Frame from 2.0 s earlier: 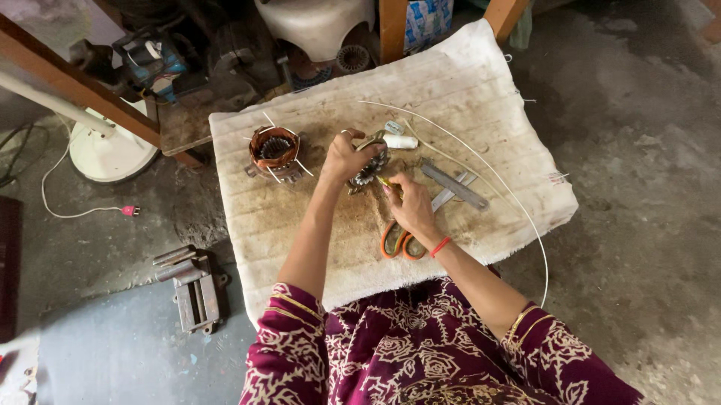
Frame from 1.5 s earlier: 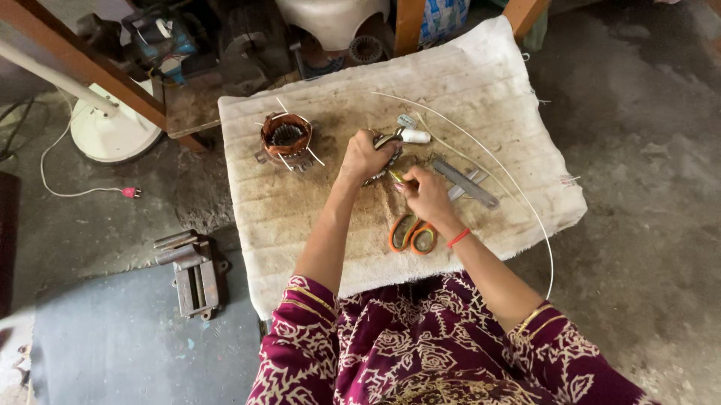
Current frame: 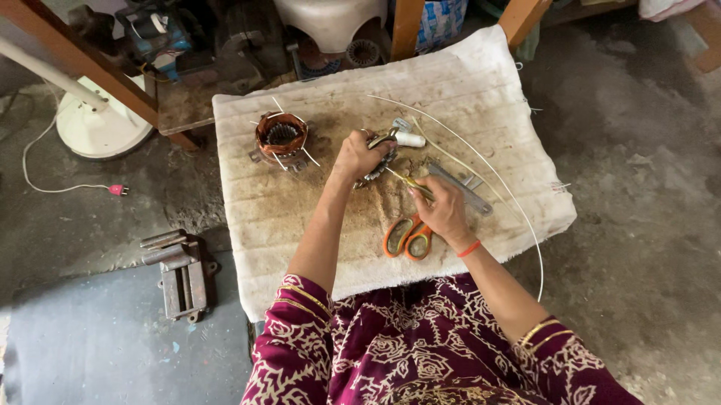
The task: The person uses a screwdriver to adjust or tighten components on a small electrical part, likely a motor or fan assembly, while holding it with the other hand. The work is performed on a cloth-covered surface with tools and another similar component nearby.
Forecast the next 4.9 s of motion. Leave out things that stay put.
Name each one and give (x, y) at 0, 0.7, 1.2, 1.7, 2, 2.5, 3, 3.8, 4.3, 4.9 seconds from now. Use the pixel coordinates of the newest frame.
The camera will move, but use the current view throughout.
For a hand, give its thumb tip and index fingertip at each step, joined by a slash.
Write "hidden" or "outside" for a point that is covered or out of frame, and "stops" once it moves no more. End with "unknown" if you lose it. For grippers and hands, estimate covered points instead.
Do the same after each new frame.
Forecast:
yellow-handled screwdriver: (415, 186) (411, 187) (410, 186) (398, 175) (397, 174) (397, 174) (398, 175) (423, 180) (403, 161) (400, 161)
right hand: (412, 188)/(416, 184) (410, 190)/(415, 189) (407, 189)/(413, 187) (402, 185)/(404, 182) (399, 185)/(403, 183) (398, 176)/(404, 179) (392, 179)/(404, 171) (418, 180)/(420, 182) (383, 165)/(394, 164) (387, 166)/(392, 168)

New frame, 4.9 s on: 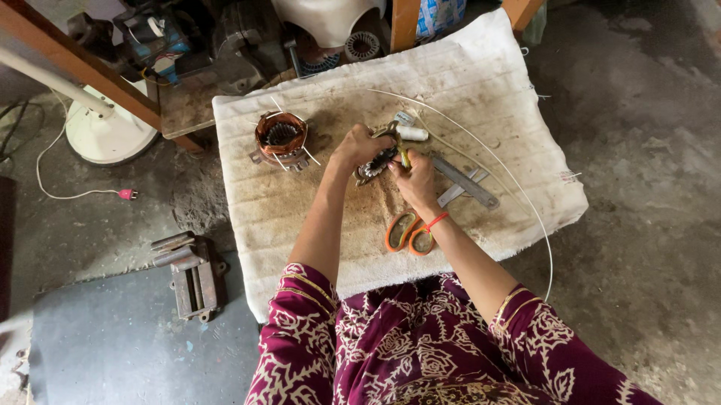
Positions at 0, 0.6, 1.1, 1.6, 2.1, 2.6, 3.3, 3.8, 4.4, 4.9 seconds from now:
yellow-handled screwdriver: (403, 155) (416, 149) (418, 137) (421, 136) (419, 134) (409, 189) (407, 188) (399, 178) (392, 174) (389, 173)
left hand: (391, 142)/(375, 147) (393, 140)/(376, 149) (373, 142)/(357, 122) (390, 136)/(378, 119) (404, 126)/(379, 111) (403, 131)/(374, 137) (401, 131)/(369, 130) (405, 131)/(374, 134) (407, 131)/(373, 130) (411, 135)/(381, 142)
right hand: (389, 160)/(395, 162) (398, 144)/(397, 151) (416, 135)/(403, 140) (419, 133)/(405, 140) (419, 135)/(404, 139) (403, 189)/(408, 185) (402, 191)/(406, 184) (395, 182)/(400, 175) stops

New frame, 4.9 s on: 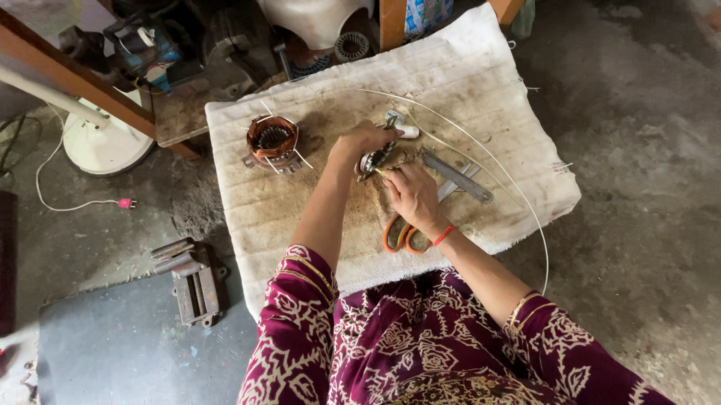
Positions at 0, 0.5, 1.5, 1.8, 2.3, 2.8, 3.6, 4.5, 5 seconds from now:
yellow-handled screwdriver: (382, 172) (380, 172) (379, 172) (378, 171) (385, 174) (412, 177) (409, 180) (391, 171) (393, 173)
left hand: (403, 133)/(374, 142) (396, 128)/(363, 127) (396, 126)/(362, 120) (394, 125)/(364, 125) (395, 128)/(368, 128) (395, 126)/(360, 115) (395, 129)/(368, 126) (395, 129)/(370, 132) (396, 129)/(372, 132)
right hand: (386, 181)/(389, 175) (382, 178)/(389, 178) (392, 186)/(389, 183) (390, 180)/(383, 164) (384, 180)/(394, 180) (409, 184)/(416, 183) (405, 183)/(406, 179) (393, 180)/(397, 176) (394, 175)/(394, 172)

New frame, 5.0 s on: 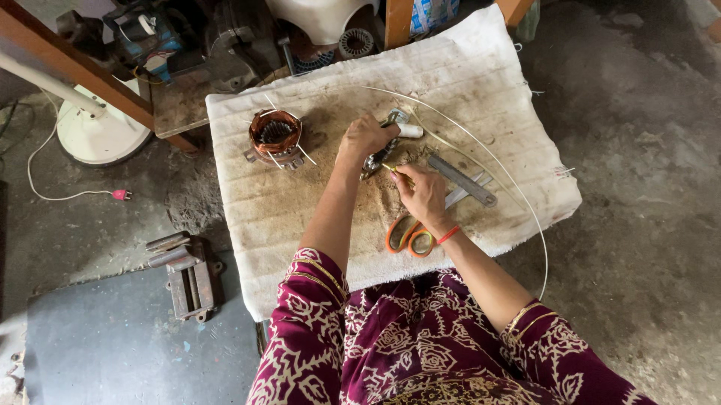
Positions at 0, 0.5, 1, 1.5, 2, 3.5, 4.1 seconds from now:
left hand: (399, 128)/(374, 130) (397, 129)/(371, 128) (398, 130)/(374, 131) (398, 126)/(361, 114) (401, 129)/(374, 128) stops

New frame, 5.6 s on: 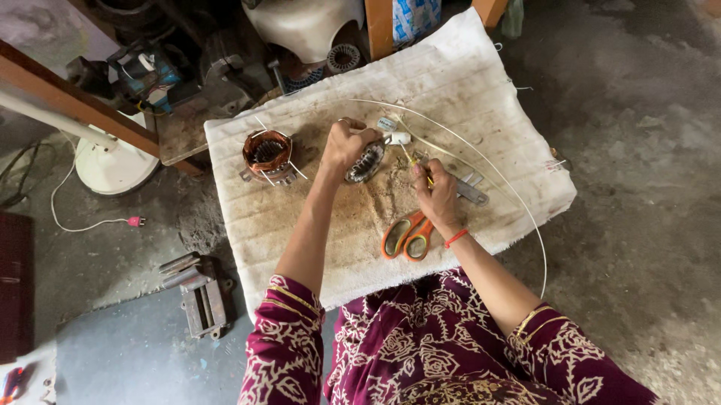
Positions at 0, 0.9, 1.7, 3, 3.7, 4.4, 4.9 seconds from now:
bare metal motor stator: (366, 159) (378, 159) (382, 156) (385, 150) (374, 157) (375, 152) (381, 154)
yellow-handled screwdriver: (417, 166) (414, 179) (408, 185) (406, 180) (402, 191) stops
left hand: (376, 132)/(365, 130) (396, 141)/(380, 137) (400, 139)/(362, 120) (393, 138)/(386, 142) (385, 154)/(365, 143) (382, 151)/(353, 142) (392, 152)/(374, 139)
right hand: (417, 167)/(421, 171) (411, 176)/(416, 185) (403, 182)/(412, 189) (403, 186)/(408, 183) (399, 193)/(405, 196) stops

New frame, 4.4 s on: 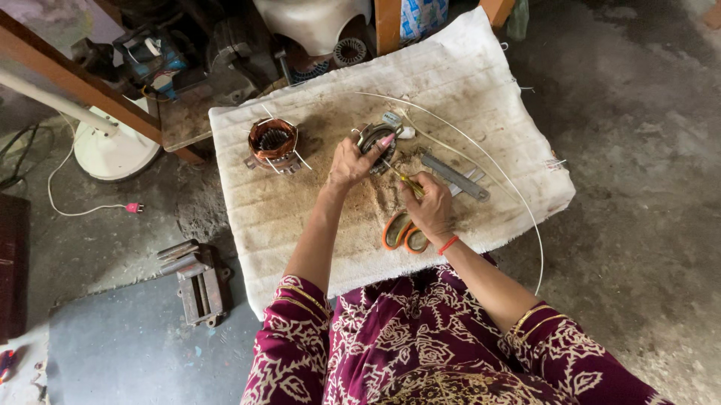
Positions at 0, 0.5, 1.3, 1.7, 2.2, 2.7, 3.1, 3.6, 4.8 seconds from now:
yellow-handled screwdriver: (408, 181) (408, 181) (407, 181) (409, 181) (409, 182) (407, 188) (408, 188) (397, 175) (428, 173)
left hand: (386, 145)/(357, 136) (396, 145)/(378, 132) (397, 147)/(380, 133) (394, 145)/(373, 137) (394, 145)/(365, 133) (390, 152)/(361, 147) (390, 151)/(363, 135) (392, 151)/(371, 136) (392, 146)/(367, 128)
right hand: (404, 182)/(409, 189) (404, 183)/(409, 186) (402, 182)/(408, 186) (401, 183)/(406, 187) (404, 184)/(409, 186) (404, 190)/(407, 195) (405, 191)/(408, 191) (401, 184)/(404, 182) (430, 176)/(437, 176)

